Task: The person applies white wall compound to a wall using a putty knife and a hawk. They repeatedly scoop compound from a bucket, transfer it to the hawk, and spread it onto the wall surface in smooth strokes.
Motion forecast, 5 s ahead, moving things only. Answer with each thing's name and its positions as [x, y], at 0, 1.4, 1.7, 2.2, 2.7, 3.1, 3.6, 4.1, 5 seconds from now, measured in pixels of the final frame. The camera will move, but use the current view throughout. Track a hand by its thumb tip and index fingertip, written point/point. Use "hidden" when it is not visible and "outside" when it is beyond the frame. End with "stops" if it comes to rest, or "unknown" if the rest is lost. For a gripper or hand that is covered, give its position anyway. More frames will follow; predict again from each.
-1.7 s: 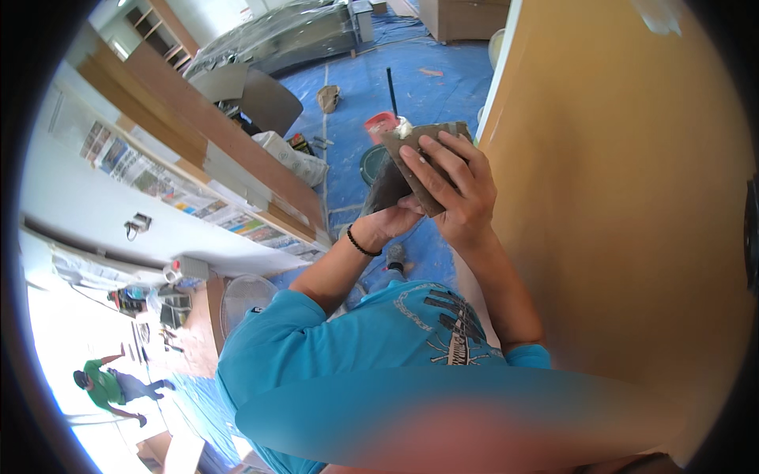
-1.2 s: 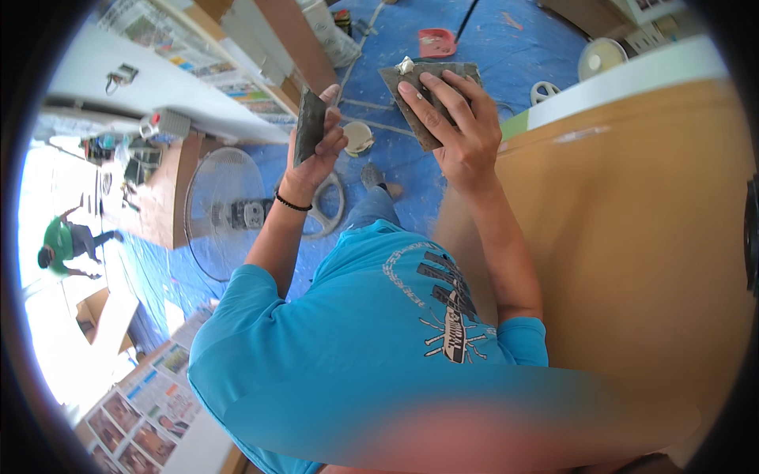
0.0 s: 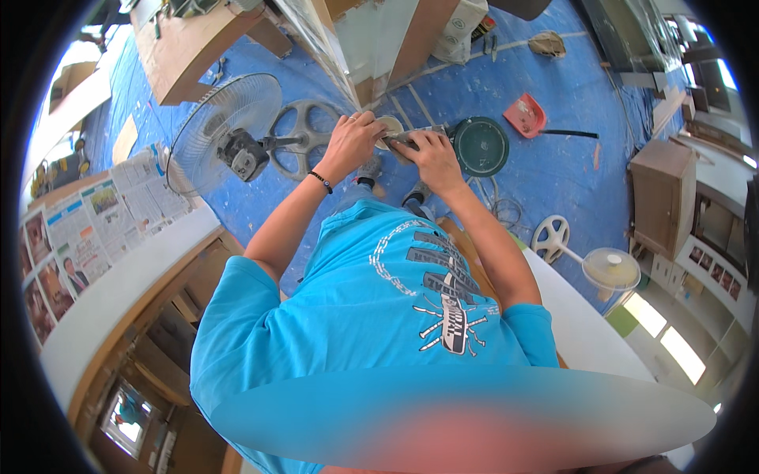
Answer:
smaller metal scraper blade: [382, 136] [531, 207] [543, 205] [498, 83] [546, 159] [530, 154] [541, 148] [502, 126] [485, 149]
wide metal scraper blade: [417, 139] [536, 155] [532, 154] [545, 166] [573, 161] [566, 171] [590, 165] [591, 160] [526, 133]
left hand: [382, 134]/[384, 128] [522, 200]/[556, 200] [528, 173]/[555, 170] [478, 79]/[489, 71] [520, 168]/[557, 137] [518, 157]/[552, 129] [515, 154]/[544, 125] [495, 126]/[501, 95] [489, 166]/[475, 157]
right hand: [416, 153]/[395, 144] [521, 149]/[498, 129] [520, 156]/[500, 145] [555, 167]/[555, 154] [555, 186]/[577, 159] [554, 183]/[581, 152] [573, 172]/[606, 146] [594, 171]/[615, 147] [550, 136]/[543, 110]

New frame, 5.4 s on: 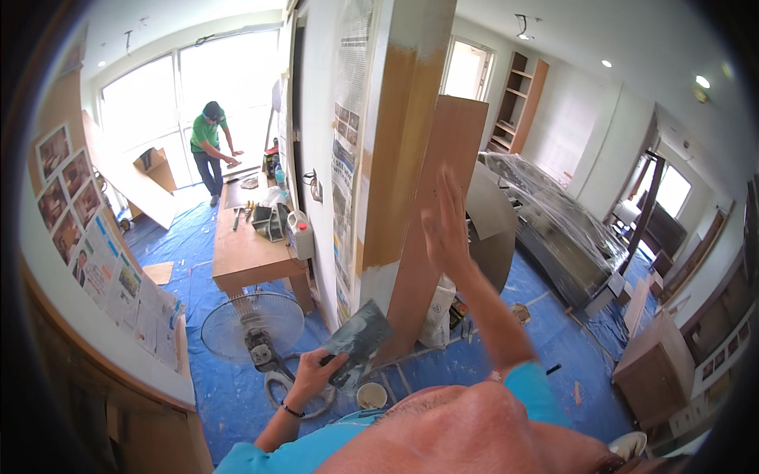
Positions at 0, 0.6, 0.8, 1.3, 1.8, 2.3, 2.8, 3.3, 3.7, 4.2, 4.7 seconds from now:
smaller metal scraper blade: [351, 350] [295, 340] [299, 335] [303, 343] [303, 352] [298, 349] [305, 344] [299, 348] [359, 358] [358, 341] [361, 342]
wide metal scraper blade: [363, 337] [307, 336] [310, 334] [315, 338] [314, 342] [307, 339] [315, 328] [360, 333] [376, 357] [389, 373] [413, 335]
left hand: [345, 358]/[339, 357] [294, 353]/[289, 363] [297, 349]/[292, 359] [300, 355]/[296, 364] [300, 358]/[298, 363] [294, 357]/[290, 362] [301, 347]/[303, 350] [302, 344]/[298, 334] [349, 378]/[356, 359] [354, 357]/[362, 339] [358, 369]/[372, 345]
right hand: [429, 212]/[446, 174] outside outside outside [376, 143]/[414, 88] [362, 246]/[394, 203] [331, 332]/[342, 315] [373, 321]/[365, 313] [368, 366]/[355, 369] [391, 364]/[379, 370] [421, 332]/[424, 320]

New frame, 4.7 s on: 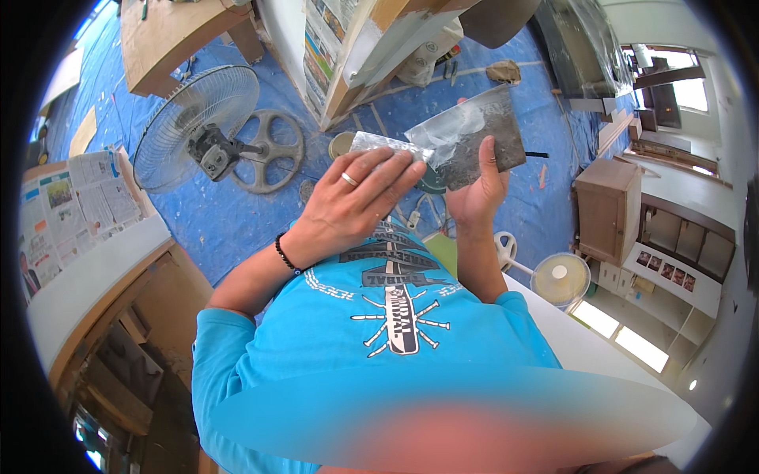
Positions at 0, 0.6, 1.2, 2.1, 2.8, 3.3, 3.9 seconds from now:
smaller metal scraper blade: [391, 149] [383, 149] [340, 166] [447, 158] [502, 140] [500, 145] [492, 136]
wide metal scraper blade: [471, 136] [498, 147] [375, 159] [501, 113] [554, 108] [559, 117] [541, 119]
left hand: [387, 196]/[418, 163] [367, 177]/[368, 149] [342, 139]/[368, 144] [445, 163]/[442, 138] [503, 167]/[522, 141] [502, 173]/[518, 147] [497, 168]/[513, 138]
right hand: [491, 140]/[487, 112] [507, 170]/[519, 142] [367, 177]/[354, 150] [531, 110]/[500, 82] [587, 118]/[562, 65] [587, 127]/[566, 75] [568, 120]/[526, 74]

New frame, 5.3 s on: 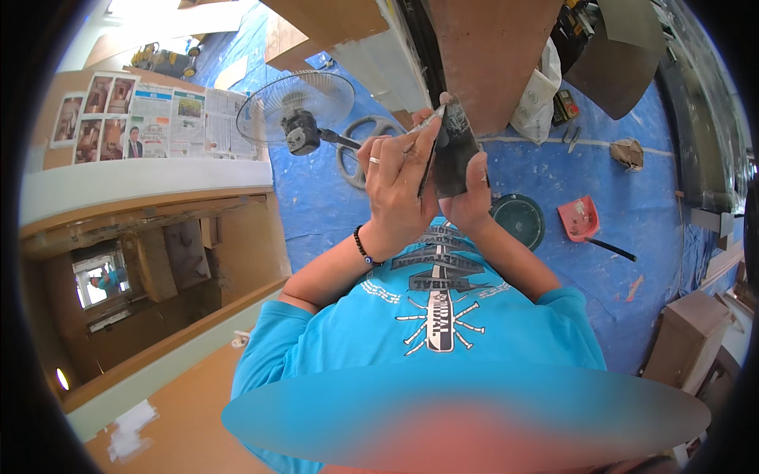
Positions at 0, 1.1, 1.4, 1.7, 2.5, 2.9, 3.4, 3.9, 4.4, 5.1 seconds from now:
smaller metal scraper blade: [429, 140] [418, 107] [448, 131] [412, 149] [369, 138] [372, 152] [367, 163] [363, 141] [484, 152] [447, 131]
wide metal scraper blade: [454, 148] [445, 159] [459, 172] [495, 118] [417, 130] [409, 133] [411, 133] [505, 129] [498, 190] [506, 180]
left hand: [430, 182]/[450, 143] [425, 134]/[419, 89] [454, 171]/[452, 110] [414, 155]/[408, 115] [371, 122]/[395, 120] [376, 129]/[401, 124] [372, 127]/[403, 129] [352, 141]/[345, 114] [476, 184]/[512, 156] [438, 145]/[446, 117]
right hand: [500, 150]/[449, 97] [443, 164]/[442, 128] [452, 169]/[456, 130] [494, 127]/[505, 89] [417, 158]/[392, 127] [402, 175]/[369, 149] [413, 162]/[383, 131] [529, 111]/[503, 92] [499, 137]/[457, 148] [514, 131]/[471, 138]

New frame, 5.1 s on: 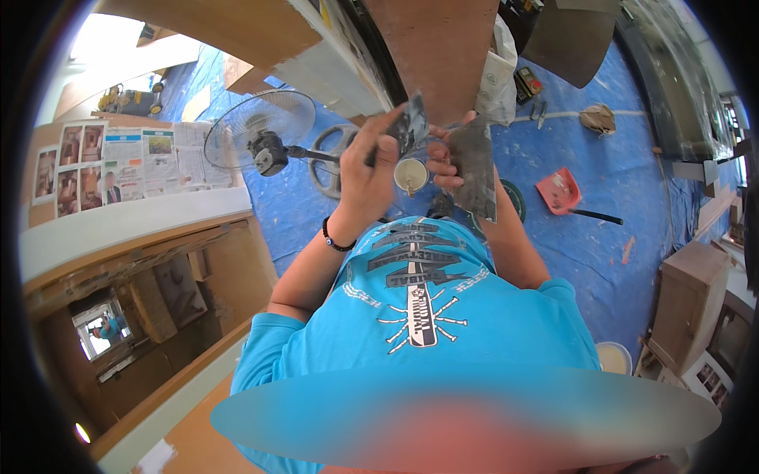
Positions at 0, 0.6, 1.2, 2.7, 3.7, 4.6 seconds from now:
smaller metal scraper blade: [403, 128] [370, 113] [230, 104] [362, 178] hidden hidden
wide metal scraper blade: [473, 166] [451, 145] [491, 127] [461, 207] [415, 259] [416, 254]
left hand: [396, 143]/[400, 114] [359, 141]/[359, 96] [245, 86]/[242, 72] [358, 178]/[364, 176] [417, 169]/[413, 164] [413, 187]/[413, 179]
right hand: [474, 116]/[432, 130] [457, 153]/[456, 128] [496, 129]/[500, 102] [478, 203]/[469, 196] [425, 255]/[422, 258] [425, 247]/[417, 256]

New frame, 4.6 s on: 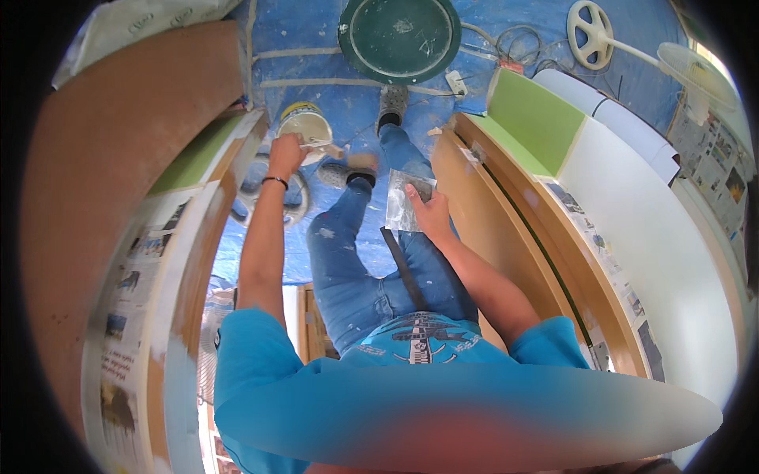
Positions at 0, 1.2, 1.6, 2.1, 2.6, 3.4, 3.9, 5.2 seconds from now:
wide metal scraper blade: [410, 200] [484, 124] [442, 81] [452, 33] [443, 34] [442, 22] [449, 30] [482, 49]
small white compound bucket: [305, 135] [414, 40] [414, 40] [410, 34] [397, 30] [397, 23] [415, 35] [448, 31]
wooden stirring stick: [323, 147] [423, 5] [423, 20] [397, 18] [400, 31] [374, 38] [402, 33] [440, 9]
left hand: [311, 148]/[299, 143] [363, 8]/outside [405, 9]/[404, 3] [371, 18]/[364, 15] [380, 51]/[376, 47] [349, 57]/[348, 50] [374, 50]/[376, 39] [427, 16]/[432, 8]
right hand: [407, 188]/[414, 195] [484, 119]/[483, 127] [439, 73]/[438, 80] [443, 39]/[445, 32] [432, 38]/[435, 35] [429, 28]/[430, 27] [444, 46]/[443, 41] [474, 54]/[474, 49]

